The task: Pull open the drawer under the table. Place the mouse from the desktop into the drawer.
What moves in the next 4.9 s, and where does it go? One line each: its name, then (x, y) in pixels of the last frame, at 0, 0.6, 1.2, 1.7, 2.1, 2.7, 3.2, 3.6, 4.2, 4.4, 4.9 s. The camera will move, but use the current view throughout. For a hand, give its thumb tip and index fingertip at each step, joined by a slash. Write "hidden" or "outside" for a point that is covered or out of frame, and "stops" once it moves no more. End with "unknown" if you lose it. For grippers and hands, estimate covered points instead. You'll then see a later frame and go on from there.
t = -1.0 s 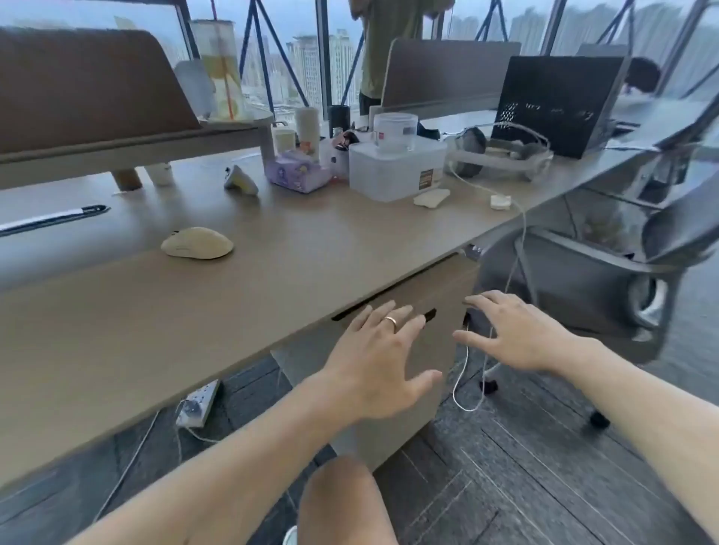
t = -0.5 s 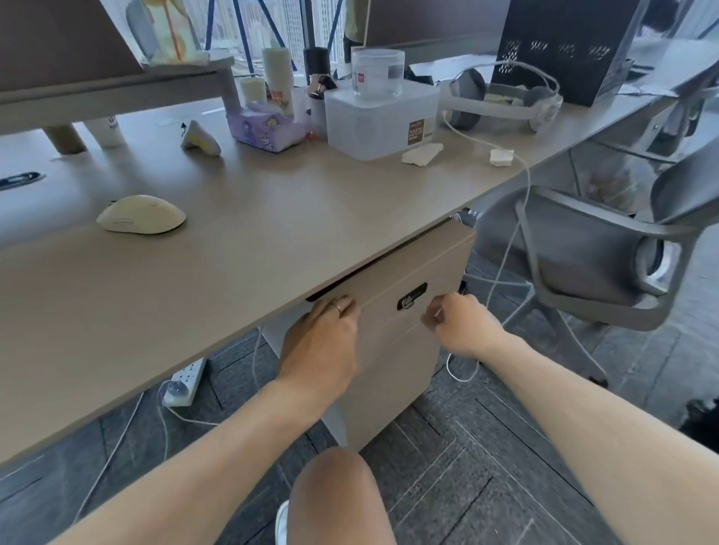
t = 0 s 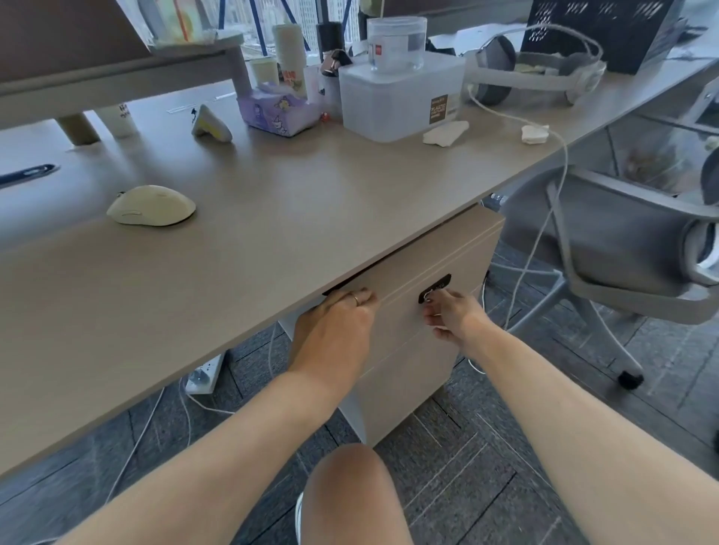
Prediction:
light wooden drawer with black lock: (422, 299) (459, 325) (502, 376) (499, 369) (493, 362) (480, 368) stops
cream computer mouse: (152, 206) (152, 206) (152, 206) (152, 206) (152, 206) (152, 206) (152, 206) (152, 206) (174, 209) (238, 200) (503, 232)
left hand: (351, 312)/(381, 277) (343, 317)/(379, 291) (428, 377)/(377, 291) (435, 381)/(377, 290) (433, 380)/(377, 290) (419, 288)/(380, 195) (73, 295)/(46, 251) (75, 288)/(64, 251) (81, 285)/(64, 253) (170, 293)/(148, 254) (447, 370)/(405, 270)
right hand: (434, 296)/(427, 302) (497, 343)/(483, 351) (617, 443)/(598, 452) (623, 452)/(609, 458) (622, 449)/(608, 461) (537, 311)/(565, 255) (102, 232)/(139, 182) (112, 232)/(110, 187) (168, 231)/(157, 186) (238, 225)/(233, 181) (497, 253)/(491, 192)

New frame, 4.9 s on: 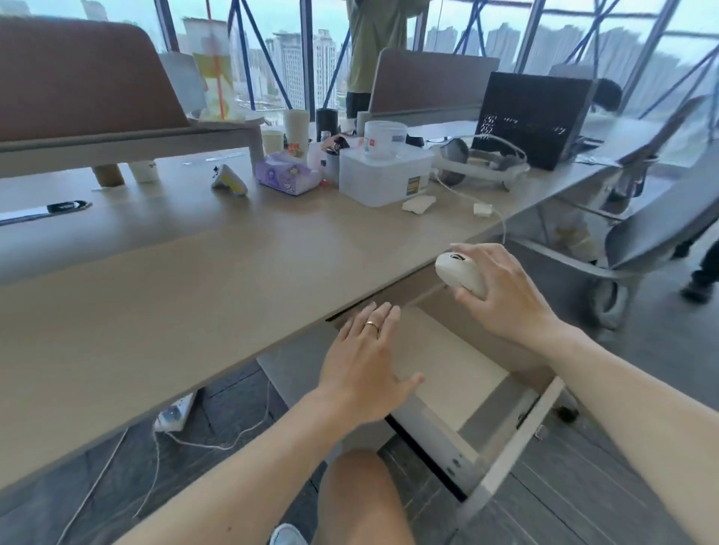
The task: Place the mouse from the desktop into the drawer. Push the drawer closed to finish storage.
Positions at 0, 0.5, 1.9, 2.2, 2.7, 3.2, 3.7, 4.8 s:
light wooden drawer with black lock: (463, 393) (463, 393) (463, 393) (463, 393) (454, 383) (434, 362) (418, 355) (409, 336)
cream computer mouse: (461, 274) (464, 322) (462, 354) (462, 354) (462, 354) (462, 354) hidden hidden
left hand: (426, 368)/(396, 299) (434, 384)/(384, 309) (430, 386)/(384, 315) (431, 388)/(389, 312) (438, 387)/(383, 311) (432, 381)/(384, 308) (386, 356)/(384, 312) (358, 344)/(382, 312)
right hand: (457, 289)/(453, 250) (453, 336)/(455, 302) (465, 365)/(476, 328) (472, 388)/(494, 355) (510, 353)/(547, 352) (465, 339)/(464, 332) (430, 316)/(430, 312) (415, 321)/(430, 308)

